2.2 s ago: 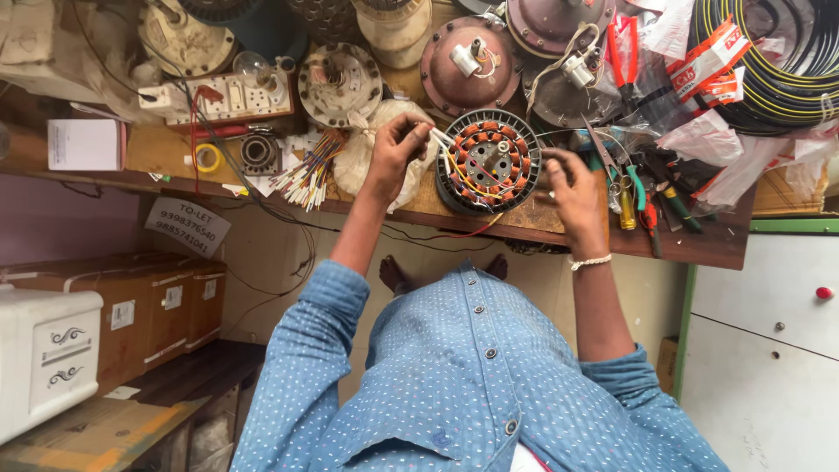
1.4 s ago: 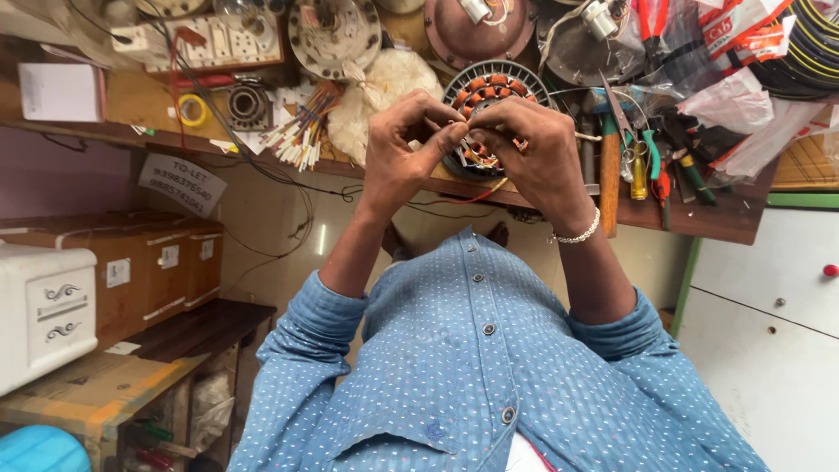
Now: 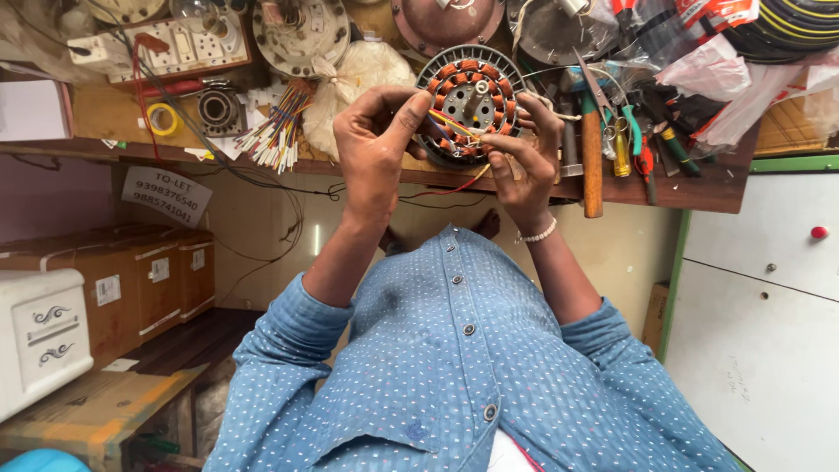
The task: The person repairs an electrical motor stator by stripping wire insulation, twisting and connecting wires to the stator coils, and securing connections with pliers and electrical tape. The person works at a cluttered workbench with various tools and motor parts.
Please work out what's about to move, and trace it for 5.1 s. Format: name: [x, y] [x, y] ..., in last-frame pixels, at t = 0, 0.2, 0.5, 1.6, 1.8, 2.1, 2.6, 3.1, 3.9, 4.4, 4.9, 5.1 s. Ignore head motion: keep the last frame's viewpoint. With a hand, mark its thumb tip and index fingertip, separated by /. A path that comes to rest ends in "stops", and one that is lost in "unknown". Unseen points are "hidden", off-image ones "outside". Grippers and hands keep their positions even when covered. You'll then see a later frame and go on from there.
red, yellow and blue lead wires with white sleeves: [456, 128] [448, 127] [439, 145] [471, 140] [473, 141] [471, 141] [471, 142] [470, 143] [463, 147] stops
left hand: [422, 98]/[428, 97] [430, 107]/[434, 104] [384, 101]/[386, 107] [466, 129]/[468, 120] [475, 131]/[469, 121] [472, 128]/[469, 120] [473, 128]/[470, 116] [471, 131]/[467, 120] [456, 127]/[466, 110] [462, 133]/[464, 121] [467, 140]/[469, 123] [467, 143]/[467, 129]
right hand: [485, 148]/[483, 134] [446, 154]/[457, 139] [458, 166]/[471, 152] [480, 142]/[493, 128] [481, 142]/[488, 129] [480, 142]/[488, 130] [480, 141]/[485, 127] [485, 130]/[488, 127] [468, 143]/[481, 125] [476, 137]/[485, 134] [475, 144]/[480, 136] [477, 147]/[479, 136]

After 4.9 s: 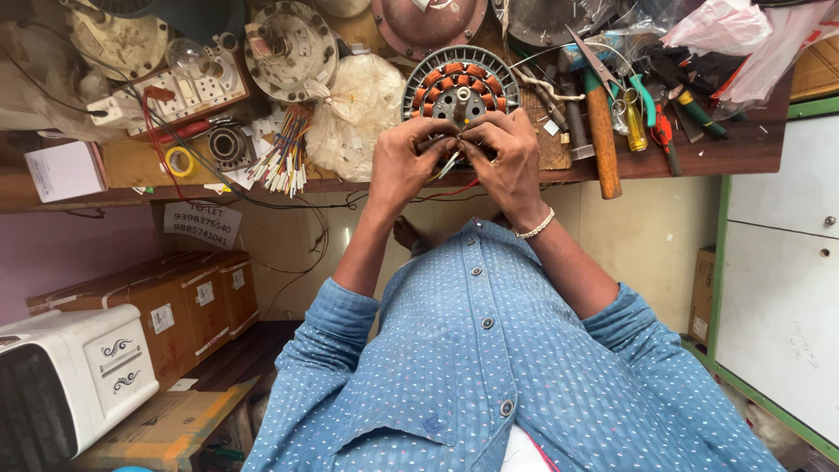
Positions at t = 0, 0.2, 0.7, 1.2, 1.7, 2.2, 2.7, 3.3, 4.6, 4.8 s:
red, yellow and blue lead wires with white sleeves: [451, 153] [452, 154] [459, 154] [457, 156] [456, 154] [448, 153] [452, 155] [454, 149] [432, 163] [432, 163]
left hand: [453, 140]/[452, 124] [453, 144]/[451, 130] [453, 147]/[455, 132] [444, 149]/[448, 136] [456, 140]/[447, 133] [438, 153]/[434, 141] [451, 150]/[437, 148] [454, 151]/[448, 132] [409, 122]/[410, 107] [422, 129]/[422, 111]
right hand: [461, 144]/[465, 135] [464, 146]/[465, 135] [468, 144]/[467, 137] [464, 146]/[465, 135] [464, 143]/[466, 134] [462, 138]/[471, 132] [464, 141]/[468, 133] [463, 141]/[464, 132] [494, 119]/[495, 106] [526, 130]/[525, 121]

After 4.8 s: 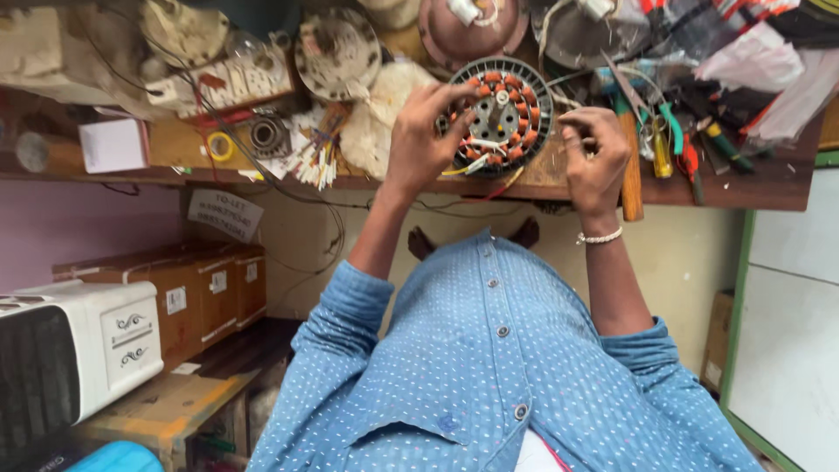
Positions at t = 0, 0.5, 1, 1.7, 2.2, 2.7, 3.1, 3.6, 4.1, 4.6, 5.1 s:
red, yellow and blue lead wires with white sleeves: [477, 153] [490, 142] [487, 139] [492, 141] [492, 142] [497, 139] [491, 139] [490, 140] [498, 145] stops
left hand: [468, 115]/[470, 97] [476, 154]/[474, 136] [481, 137]/[478, 123] [486, 140]/[482, 127] [484, 139]/[485, 125] [488, 140]/[486, 125] [481, 137]/[480, 124] [483, 140]/[484, 127] [487, 144]/[488, 132] [486, 143]/[483, 131] [488, 146]/[490, 135]
right hand: [568, 128]/[568, 119] [523, 145]/[521, 130] [497, 148]/[500, 135] [497, 145]/[497, 132] [494, 139]/[498, 128] [499, 131]/[506, 128] [497, 137]/[502, 127] [493, 141]/[498, 133] [508, 129]/[511, 130] [519, 129]/[512, 125] [498, 146]/[507, 133]

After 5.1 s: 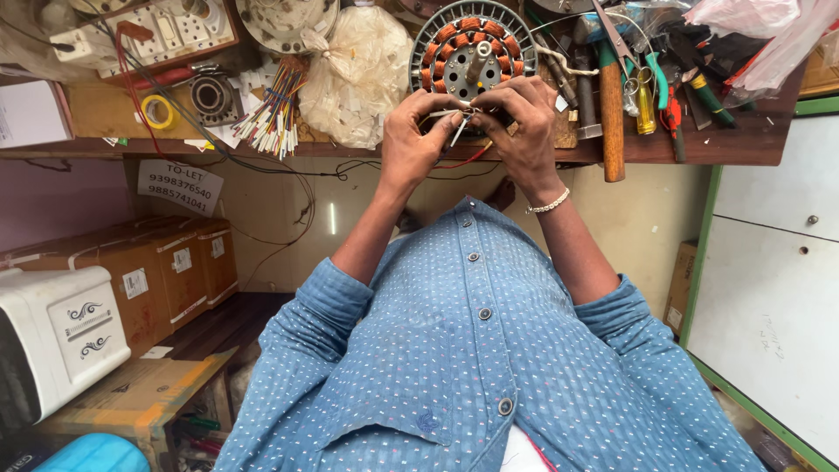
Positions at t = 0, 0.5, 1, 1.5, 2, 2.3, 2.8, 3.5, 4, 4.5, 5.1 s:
metal scissors: [619, 43] [619, 43] [619, 43] [619, 43] [619, 43] [619, 43] [619, 43] [619, 43] [611, 43] [612, 51] [650, 90]
left hand: [457, 118]/[458, 105] [458, 117]/[458, 105] [465, 116]/[466, 107] [477, 117]/[471, 104] [466, 112]/[465, 97] [465, 109]/[461, 101] [476, 116]/[472, 107] [479, 118]/[476, 106] [468, 118]/[469, 109] [465, 116]/[465, 113] [471, 109]/[468, 100]
right hand: [467, 117]/[476, 103] [478, 107]/[479, 100] [475, 117]/[481, 104] [480, 108]/[489, 100] [499, 89]/[498, 94] [490, 108]/[494, 103] [481, 116]/[490, 106] [661, 67]/[640, 74] [625, 84]/[653, 54] [623, 90]/[641, 65] [589, 145]/[593, 129]

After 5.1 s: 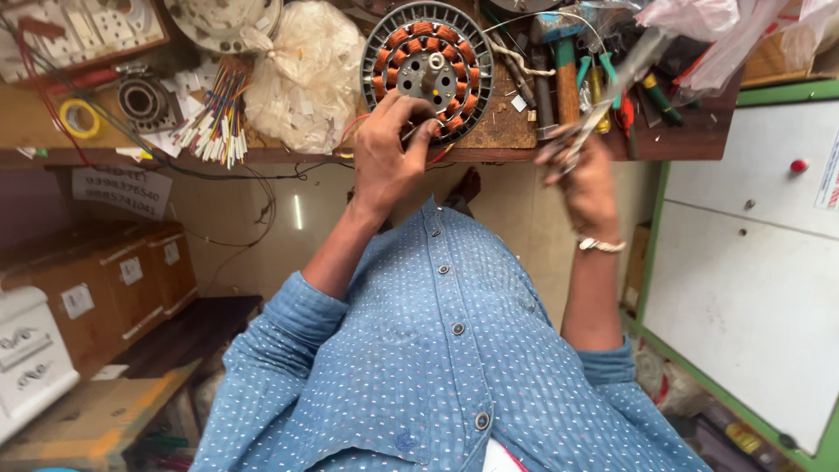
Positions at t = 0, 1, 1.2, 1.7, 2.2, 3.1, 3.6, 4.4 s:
red, yellow and blue lead wires with white sleeves: [417, 131] [413, 110] [413, 110] [416, 109] [415, 105] [384, 132] [352, 131] [366, 126]
metal scissors: [608, 101] [449, 132] [450, 134] [451, 137] [523, 160] [562, 36] [553, 48] [553, 48]
left hand: [431, 121]/[428, 113] [436, 133]/[439, 117] [435, 133]/[439, 120] [438, 134]/[441, 123] [434, 126]/[435, 116] [339, 170]/[319, 138] [311, 163]/[310, 157] [333, 155]/[329, 136]
right hand: [553, 150]/[555, 133] [437, 207]/[460, 159] [439, 212]/[462, 159] [440, 217]/[462, 173] [496, 181]/[510, 153] [582, 38]/[577, 31] [316, 176]/[307, 161] [330, 143]/[324, 133]

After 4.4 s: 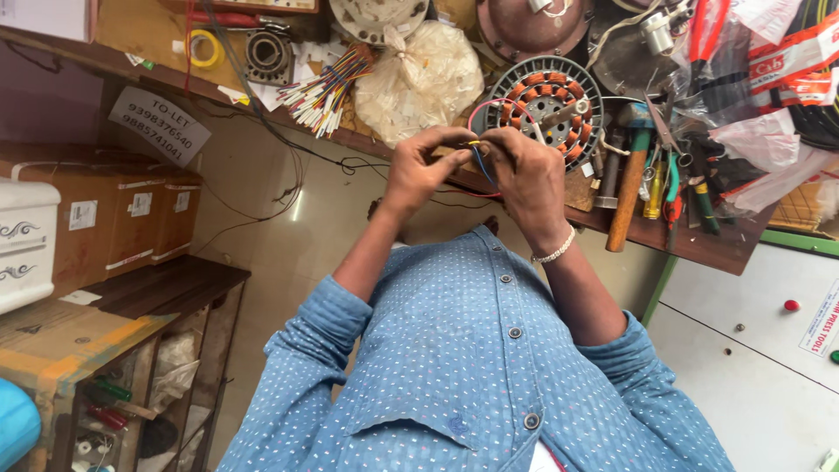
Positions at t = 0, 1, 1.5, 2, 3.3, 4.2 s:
red, yellow and blue lead wires with white sleeves: [482, 142] [480, 137] [490, 127] [507, 141] [515, 140] [515, 140]
long thin black wire: [459, 205] [459, 205] [459, 205] [459, 205] [459, 205] [423, 348]
left hand: [468, 155]/[471, 137] [469, 142]/[469, 123] [475, 134]/[479, 123] [316, 172]/[331, 170] [353, 168]/[364, 172] [349, 267]/[372, 264]
right hand: [486, 143]/[485, 133] [476, 149]/[482, 128] [500, 130]/[496, 131] [541, 118]/[526, 125] [471, 351]/[469, 348] [529, 314]/[483, 323]

